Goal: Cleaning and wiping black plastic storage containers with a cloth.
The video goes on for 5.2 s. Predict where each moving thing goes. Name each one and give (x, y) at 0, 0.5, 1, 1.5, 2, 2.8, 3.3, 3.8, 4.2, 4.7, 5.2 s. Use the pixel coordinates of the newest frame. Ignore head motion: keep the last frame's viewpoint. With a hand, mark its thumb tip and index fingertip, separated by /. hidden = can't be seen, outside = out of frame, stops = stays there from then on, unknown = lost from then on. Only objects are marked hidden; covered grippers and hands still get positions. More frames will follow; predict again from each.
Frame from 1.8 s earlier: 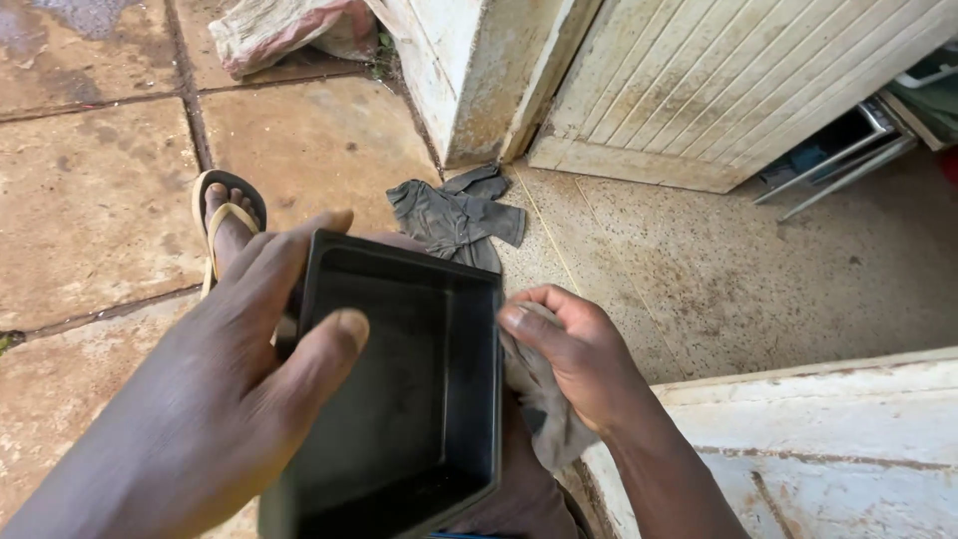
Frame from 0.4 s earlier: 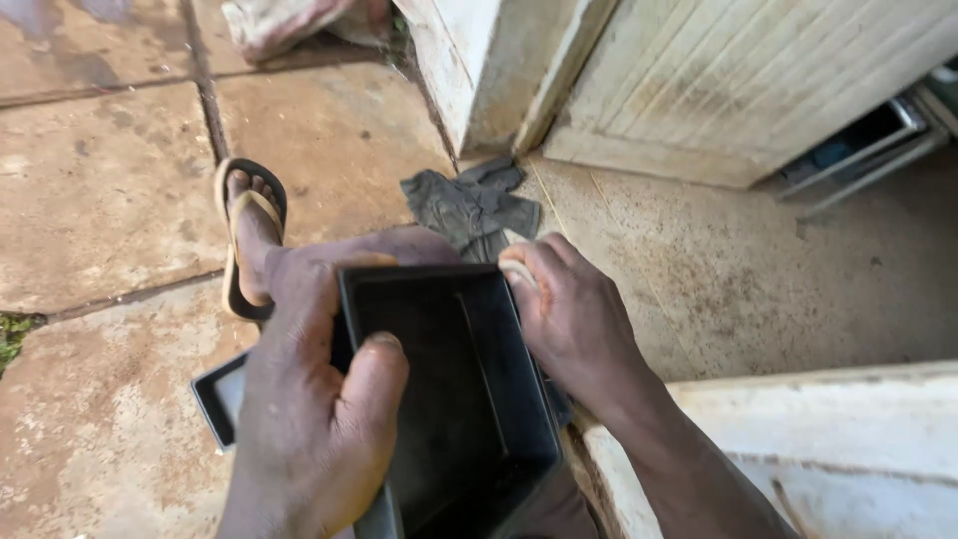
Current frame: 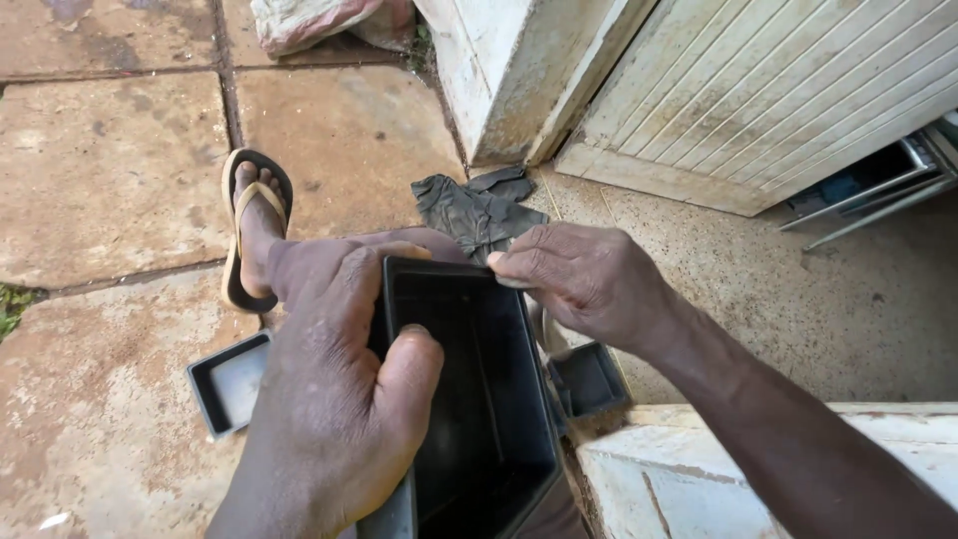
black square plastic container: (467, 397) (475, 411) (467, 414) (480, 408) (495, 409) (477, 398) (479, 395) (477, 394) (470, 392) (459, 384) (478, 375)
grey-beige wiping cloth: (545, 326) (578, 335) (599, 458) (558, 309) (607, 393) (611, 467) (608, 458) (607, 444) (609, 443) (588, 400) (571, 338)
left hand: (413, 338)/(431, 259) (421, 358)/(423, 268) (403, 365)/(408, 287) (417, 350)/(433, 273) (426, 353)/(428, 284) (402, 338)/(416, 259) (409, 339)/(418, 265) (407, 337)/(421, 264) (399, 342)/(409, 269) (398, 335)/(402, 261) (423, 327)/(415, 269)
right hand: (518, 282)/(501, 262) (525, 285)/(525, 280) (541, 381)/(553, 391) (524, 282)/(522, 272) (537, 313)/(555, 315) (589, 420)/(575, 426) (585, 428)/(585, 431) (584, 440)/(592, 423) (585, 430)/(588, 425) (568, 399)/(574, 399) (559, 346)/(565, 339)

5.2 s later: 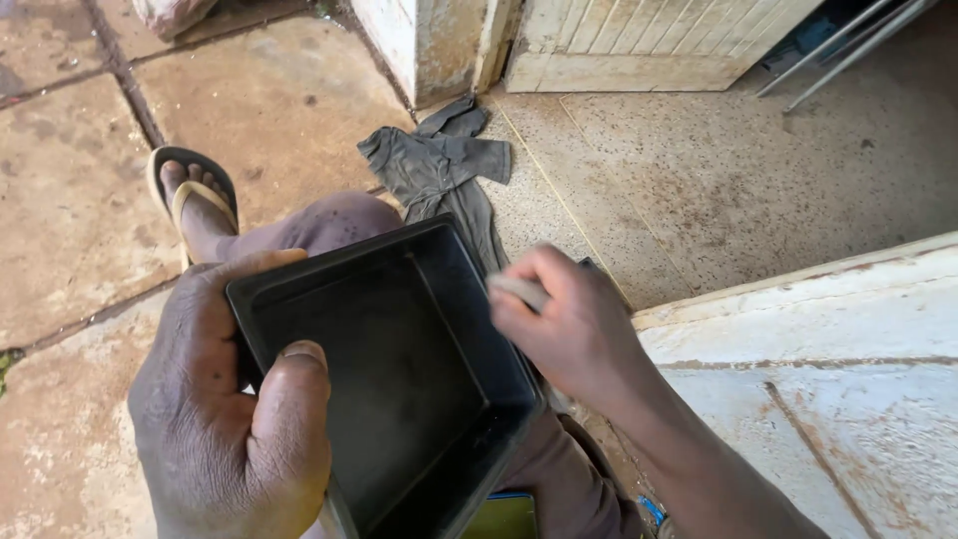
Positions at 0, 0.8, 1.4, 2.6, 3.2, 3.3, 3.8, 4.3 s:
black square plastic container: (386, 374) (396, 367) (388, 371) (399, 392) (416, 382) (406, 381) (421, 361) (429, 346)
grey-beige wiping cloth: (519, 292) (518, 271) (599, 422) (551, 453) (513, 496) (499, 494) (570, 420) (571, 419)
left hand: (300, 340)/(283, 273) (302, 332)/(291, 256) (285, 354)/(287, 270) (287, 363)/(302, 280) (315, 354)/(319, 279) (311, 356)/(313, 277) (329, 353)/(325, 277) (293, 318)/(313, 262)
right hand: (506, 304)/(514, 295) (477, 233)/(495, 244) (565, 413)/(567, 411) (536, 471)/(540, 448) (495, 518)/(490, 487) (477, 526)/(471, 495) outside outside/(397, 511)

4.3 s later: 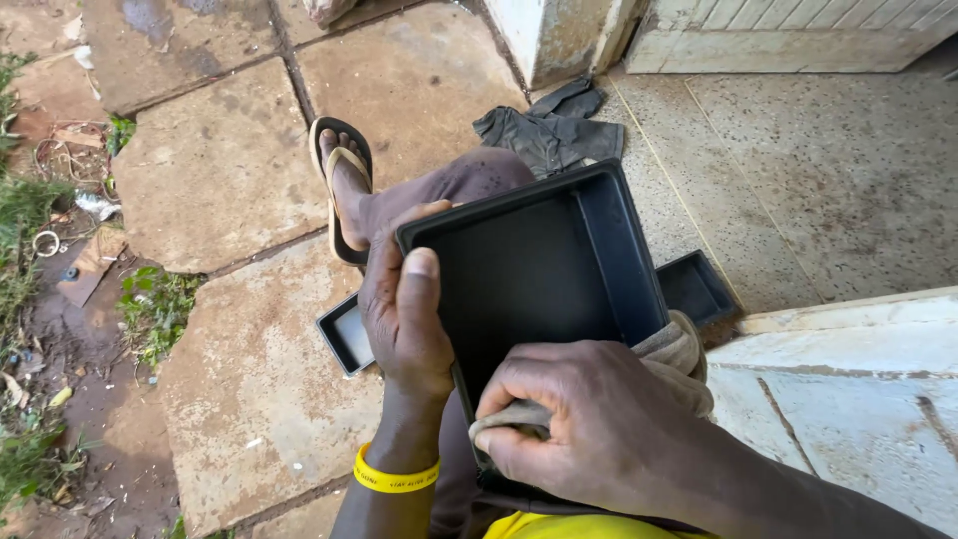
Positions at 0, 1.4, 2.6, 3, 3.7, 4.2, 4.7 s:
black square plastic container: (531, 292) (541, 303) (551, 313) (545, 316) (546, 316) (533, 316) (536, 335)
grey-beige wiping cloth: (666, 371) (646, 376) (629, 359) (625, 360) (840, 341) (646, 324) (625, 345)
left hand: (421, 253)/(437, 210) (385, 256)/(441, 214) (447, 287)/(438, 217) (444, 287)/(436, 221) (416, 270)/(419, 216) (440, 266)/(435, 224) (446, 271)/(451, 235)
right hand: (483, 451)/(493, 430) (469, 311)/(475, 311) (446, 251)/(482, 278) (461, 245)/(495, 283) outside/(931, 212) (652, 189)/(656, 205) (657, 247)/(627, 240)

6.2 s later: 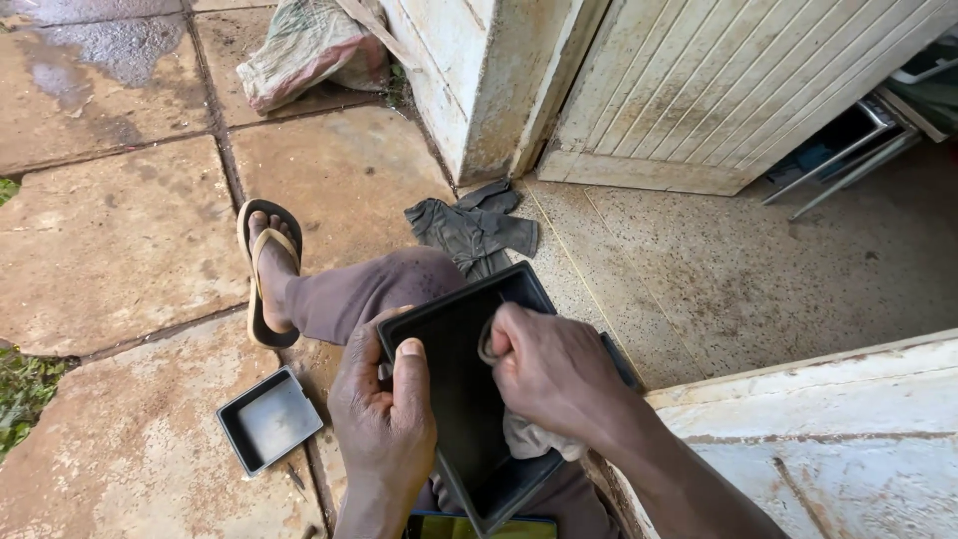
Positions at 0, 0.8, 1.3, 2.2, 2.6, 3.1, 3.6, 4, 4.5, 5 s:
black square plastic container: (482, 389) (484, 383) (488, 389) (489, 391) (481, 373) (467, 349) (500, 333) (494, 349) (501, 330) (486, 336)
grey-beige wiping cloth: (531, 427) (559, 343) (557, 378) (538, 360) (580, 362) (548, 404) (521, 423) (544, 374) (488, 461) (492, 471)
left hand: (411, 341)/(410, 317) (408, 340)/(413, 316) (415, 334)/(419, 317) (412, 343)/(415, 323) (403, 350)/(404, 315) (396, 337)/(386, 301) (443, 372)/(439, 329) (406, 374)/(417, 328) (401, 378)/(422, 330) (402, 336)/(408, 299)
right hand: (511, 355)/(510, 347) (493, 359)/(498, 296) (546, 386)/(543, 327) (555, 393)/(513, 337) (606, 384)/(565, 348) (571, 406)/(568, 345) (503, 500)/(469, 449) (545, 404)/(544, 336) (483, 481)/(463, 448) (489, 501)/(489, 474)

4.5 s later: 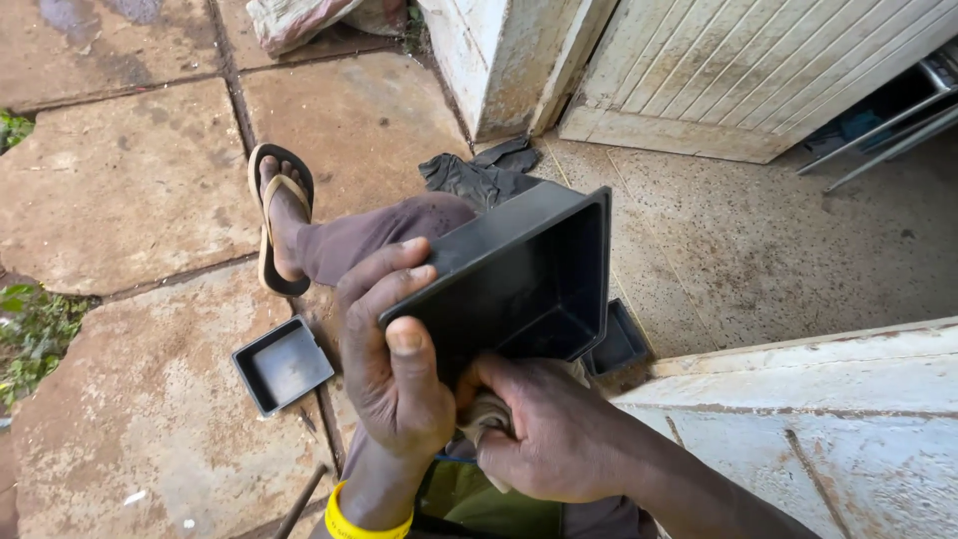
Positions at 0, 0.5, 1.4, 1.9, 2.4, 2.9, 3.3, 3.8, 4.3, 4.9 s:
black square plastic container: (509, 284) (492, 292) (476, 308) (470, 302) (486, 292) (483, 303) (478, 307) (446, 314) (486, 324) (475, 307)
grey-beige wiping cloth: (488, 422) (491, 431) (535, 379) (520, 323) (518, 328) (566, 324) (525, 375) (523, 356) (524, 261) (540, 271)
left hand: (404, 329)/(425, 282) (405, 287)/(412, 251) (436, 238)/(383, 174) (420, 281)/(383, 179) (437, 289)/(404, 181) (425, 272)/(394, 219) (383, 251)/(385, 246) (359, 262)/(372, 265) (411, 328)/(397, 263) (419, 331)/(399, 267)
right hand: (483, 441)/(463, 408) (488, 461)/(488, 434) (530, 427)/(518, 351) (505, 299)/(501, 251) (516, 346)/(518, 313) (544, 321)/(522, 303) (468, 376)/(443, 346) (557, 359)/(522, 335) (547, 241)/(516, 235) (481, 221)/(469, 205)

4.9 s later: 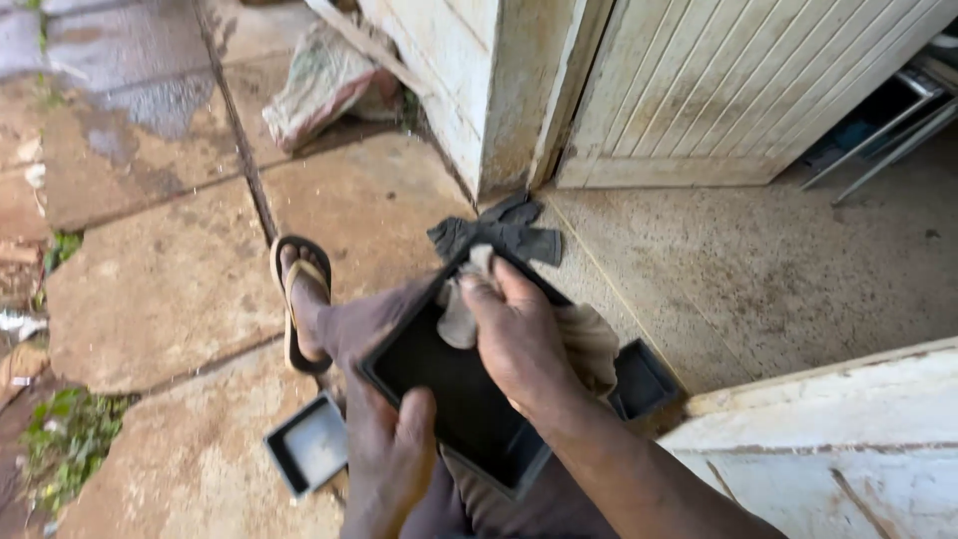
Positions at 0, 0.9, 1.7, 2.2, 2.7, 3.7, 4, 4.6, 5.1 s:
black square plastic container: (472, 364) (482, 343) (478, 374) (470, 358) (410, 339) (426, 338) (395, 327) (464, 305) (464, 309)
grey-beige wiping cloth: (531, 322) (530, 320) (583, 358) (770, 290) (727, 417) (552, 388) (593, 381) (490, 397) (590, 399)
left hand: (419, 394)/(395, 334) (437, 361)/(407, 327) (390, 344)/(404, 325) (338, 342)/(375, 320) (279, 349)/(303, 323) (389, 390)/(301, 333) (335, 379)/(243, 296) (430, 391)/(379, 262) (410, 383)/(366, 255)
right hand: (467, 281)/(457, 266) (434, 307)/(434, 301) (604, 326)/(552, 330) (828, 262)/(736, 238) (880, 295)/(794, 278) (534, 350)/(532, 332) (579, 350)/(562, 344) (474, 402)/(481, 374) (575, 366)/(562, 361)

